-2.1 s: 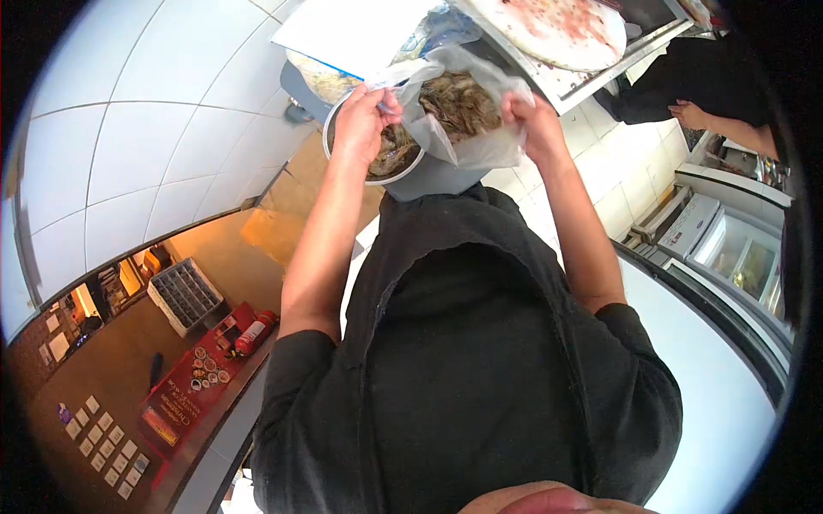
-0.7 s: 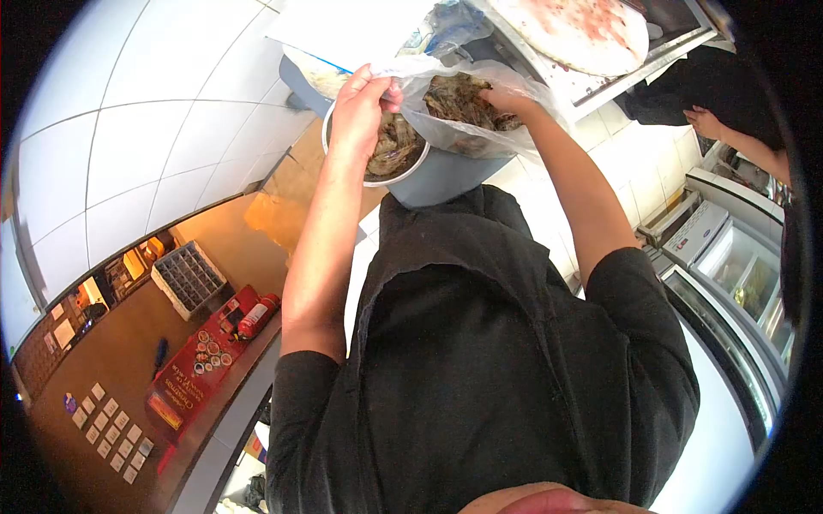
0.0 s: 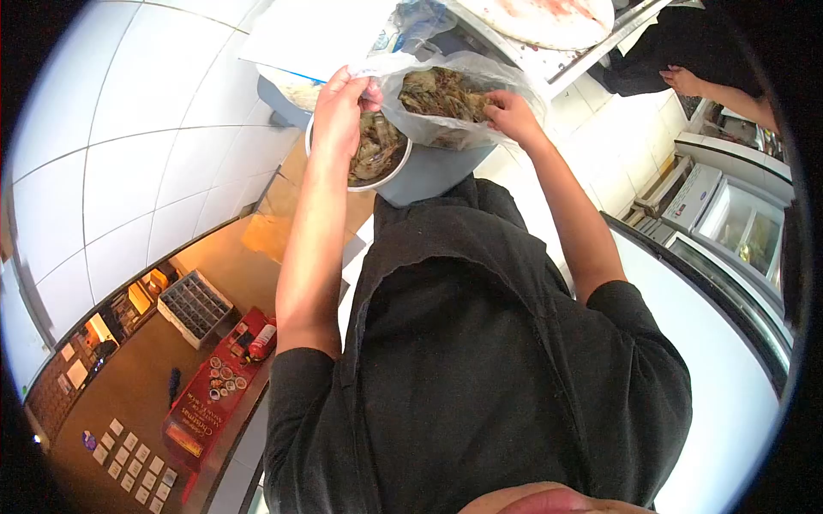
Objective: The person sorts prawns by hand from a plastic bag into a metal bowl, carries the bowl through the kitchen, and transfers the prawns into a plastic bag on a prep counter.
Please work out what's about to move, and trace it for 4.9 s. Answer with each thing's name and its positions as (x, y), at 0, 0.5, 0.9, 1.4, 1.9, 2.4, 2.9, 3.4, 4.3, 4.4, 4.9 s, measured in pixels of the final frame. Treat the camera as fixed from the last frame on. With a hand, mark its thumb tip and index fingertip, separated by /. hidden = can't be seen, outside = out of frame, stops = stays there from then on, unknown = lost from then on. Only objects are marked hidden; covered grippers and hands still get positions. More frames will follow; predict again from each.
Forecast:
translucent plastic bag of prawns: (450, 102) (447, 112) (444, 113) (445, 117) (450, 122) (448, 120) (446, 107) (452, 116) (462, 122) (460, 121) (453, 126)
raw prawns: hidden hidden hidden hidden (486, 136) (480, 148) (417, 157) hidden hidden hidden hidden
left hand: (364, 77)/(372, 77) (360, 91)/(368, 88) (361, 94)/(371, 92) (369, 94)/(379, 93) (370, 101)/(380, 101) (370, 97)/(379, 95) (357, 81)/(365, 80) (364, 85)/(370, 87) (377, 106)/(386, 105) (374, 107)/(382, 107) (361, 101)/(371, 101)
right hand: (488, 110)/(484, 104) (478, 140)/(474, 131) (475, 125)/(474, 123) (472, 142)/(476, 128) (495, 128)/(500, 116) (492, 156)/(478, 126) (441, 157)/(427, 144) (474, 120)/(472, 118) (437, 146)/(443, 142) (444, 150)/(449, 141) (480, 140)/(478, 131)

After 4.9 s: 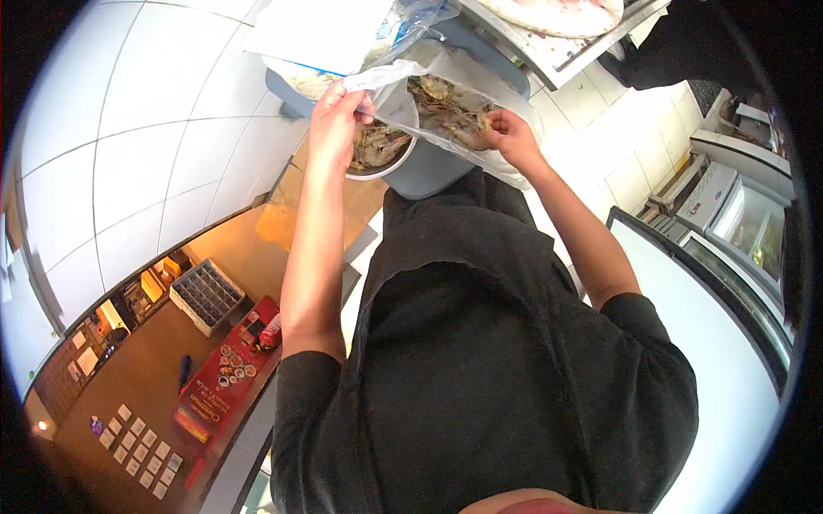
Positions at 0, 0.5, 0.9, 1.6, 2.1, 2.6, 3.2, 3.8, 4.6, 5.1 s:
translucent plastic bag of prawns: (453, 112) (445, 104) (443, 108) (451, 112) (437, 112) (434, 103) (435, 102) (450, 95) (452, 104) (443, 106)
raw prawns: (473, 128) (387, 148) hidden hidden hidden hidden hidden hidden hidden hidden
raw prawn: hidden hidden hidden hidden (492, 123) (497, 117) (380, 125) hidden hidden hidden
left hand: (359, 89)/(368, 88) (352, 82)/(357, 86) (349, 78)/(357, 78) (385, 91)/(394, 89) (367, 91)/(376, 86) (366, 74)/(374, 77) (341, 66)/(346, 70) (351, 65)/(362, 65) (377, 74)/(389, 77) (371, 84)/(384, 84)
right hand: (485, 128)/(483, 119) (410, 150)/(403, 135) (504, 141)/(500, 129) (491, 123)/(491, 118) (496, 132)/(499, 117) (528, 124)/(514, 113) (391, 121)/(394, 119) (522, 94)/(516, 91) (471, 106)/(469, 105) (465, 124)/(471, 118)

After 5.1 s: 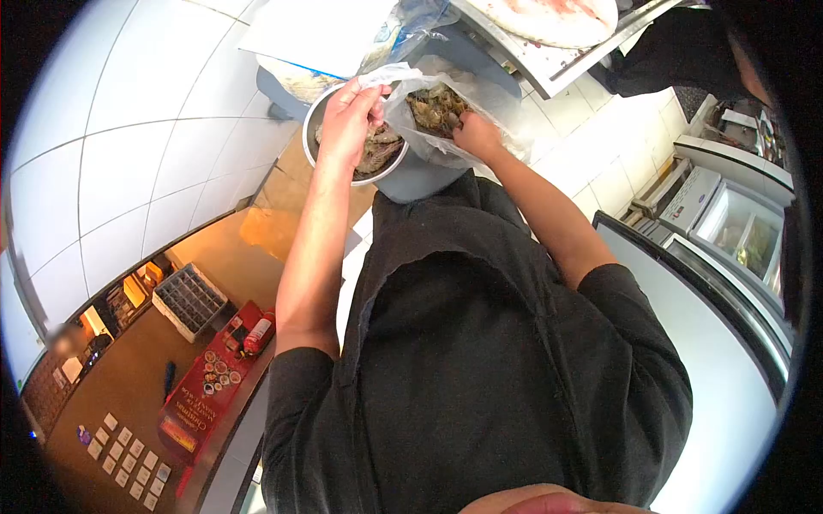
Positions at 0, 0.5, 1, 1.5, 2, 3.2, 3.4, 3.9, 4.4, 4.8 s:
translucent plastic bag of prawns: (445, 113) (435, 115) (431, 110) (420, 113) (432, 114) (441, 108) (439, 103) (434, 105) (459, 108) (448, 89)
raw prawns: hidden (466, 109) (369, 146) hidden hidden hidden hidden hidden hidden hidden
raw prawns: hidden hidden hidden hidden hidden (458, 119) (419, 152) hidden hidden hidden
left hand: (374, 88)/(387, 88) (369, 83)/(379, 85) (355, 66)/(362, 70) (344, 69)/(355, 68) (383, 72)/(394, 76) (370, 63)/(383, 67) (365, 60)/(375, 64) (356, 70)/(366, 72) (384, 59)/(394, 61) (364, 47)/(374, 47)
right hand: (459, 130)/(464, 124) (484, 111)/(470, 109) (380, 156)/(385, 159) (475, 138)/(474, 135) (480, 120)/(480, 113) (481, 126)/(479, 110) (435, 153)/(432, 138) (412, 137)/(412, 135) (507, 155)/(501, 130) (501, 120)/(482, 110)

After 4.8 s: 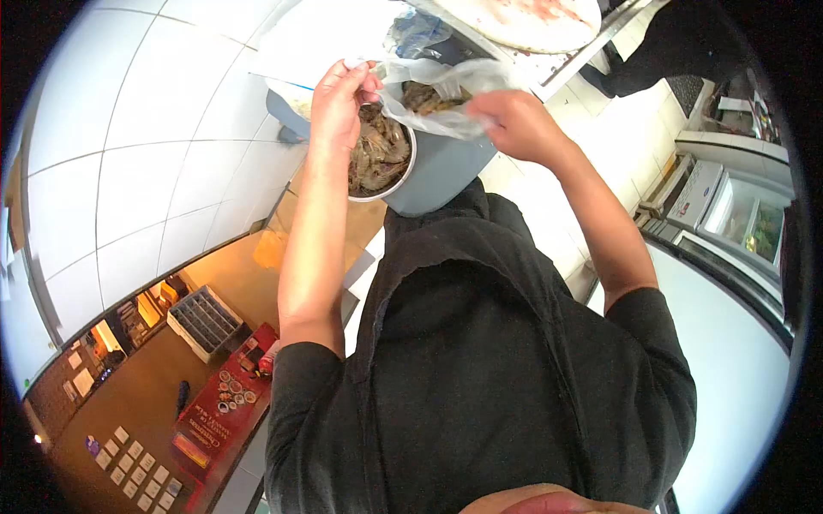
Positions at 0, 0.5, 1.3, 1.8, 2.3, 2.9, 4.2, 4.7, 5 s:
translucent plastic bag of prawns: (440, 98) (458, 104) (463, 120) (456, 118) (456, 121) (450, 114) (443, 116) stops
raw prawn: hidden hidden hidden (475, 135) (495, 129) (393, 174) hidden hidden hidden
left hand: (362, 65)/(371, 64) (391, 87)/(397, 83) (417, 109)/(421, 89) (402, 101)/(407, 85) (385, 102)/(391, 86) (369, 79)/(376, 69) (381, 93)/(383, 74) (385, 93)/(389, 78) (379, 94)/(385, 85)
right hand: (491, 122)/(473, 115) (519, 158)/(519, 144) (485, 155)/(479, 147) (488, 146)/(470, 125) (499, 143)/(486, 117) (415, 185)/(407, 175) (500, 63)/(502, 44) (440, 98)/(422, 85) (438, 96)/(427, 83)

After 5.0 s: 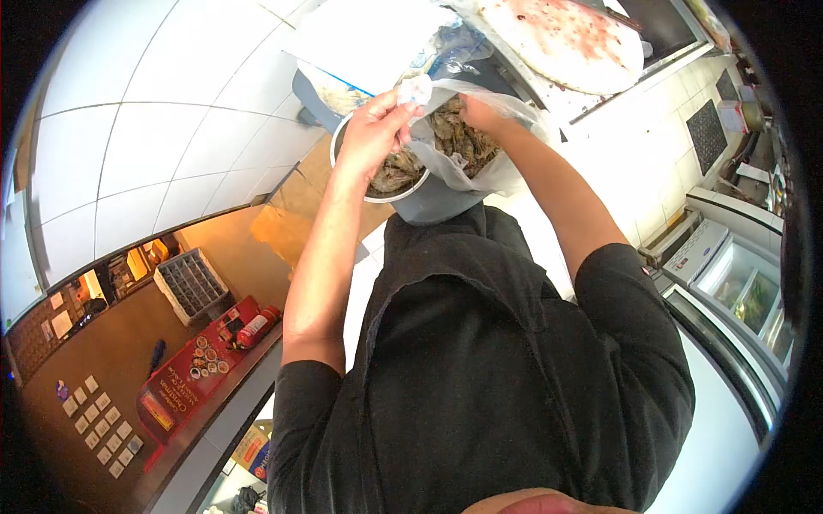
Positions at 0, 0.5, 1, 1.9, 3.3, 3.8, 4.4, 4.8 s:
translucent plastic bag of prawns: (468, 139) (471, 136) (473, 142) (471, 140) (465, 133) (472, 135) (468, 130) (473, 120)
raw prawn: hidden (483, 140) (512, 144) (381, 152) hidden hidden hidden hidden
raw prawns: hidden hidden hidden hidden (474, 128) (385, 158) hidden hidden
left hand: (412, 106)/(419, 97) (412, 93)/(418, 84) (413, 95)/(420, 82) (403, 86)/(411, 75) (414, 81)/(420, 70) (409, 74)/(417, 62) (402, 88)/(409, 73) (397, 90)/(406, 74)
right hand: (466, 112)/(457, 96) (487, 148)/(486, 135) (518, 151)/(522, 136) (377, 162)/(379, 148) (483, 114)/(475, 114) (393, 146)/(387, 153) (512, 167)/(507, 159) (542, 175)/(536, 165)

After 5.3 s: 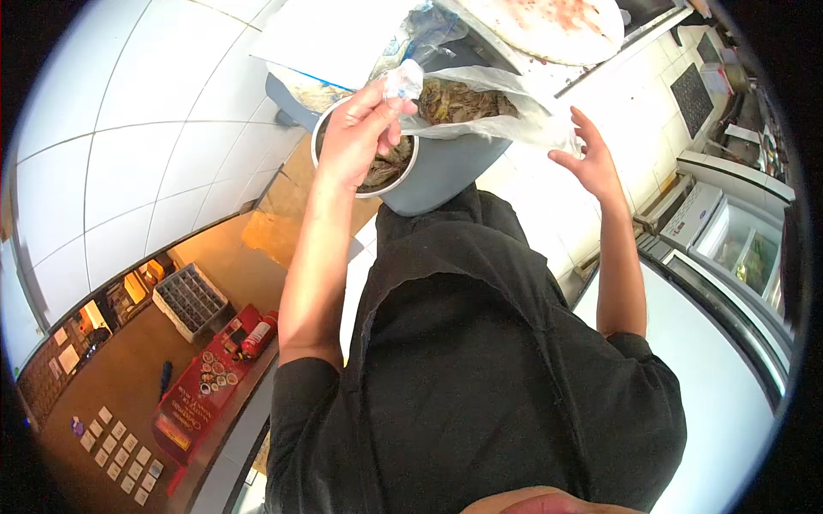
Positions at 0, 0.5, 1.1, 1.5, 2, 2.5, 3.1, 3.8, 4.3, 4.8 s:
translucent plastic bag of prawns: (476, 105) (474, 120) (464, 121) (455, 125) (461, 127) (465, 136) (467, 154) (559, 256) (571, 239) (601, 229)
round metal bowl: (366, 146) (366, 146) (366, 146) (366, 146) (366, 146) (366, 146) (358, 151) (369, 138) (360, 149) (435, 134)
left hand: (398, 101)/(403, 79) (410, 115)/(413, 87) (406, 116)/(409, 92) (391, 117)/(396, 93) (395, 116)/(400, 90) (411, 133)/(413, 107) (314, 169)/(302, 155) (341, 174)/(345, 166) (343, 185)/(341, 174) (415, 165)/(409, 152)
right hand: (560, 144)/(575, 110) (503, 186)/(493, 165) (476, 130)/(468, 123) (495, 112)/(498, 93) (535, 110)/(538, 82) (504, 137)/(526, 94) (533, 150)/(529, 147) (611, 280)/(610, 267) (606, 248)/(608, 241) (624, 252)/(626, 245)

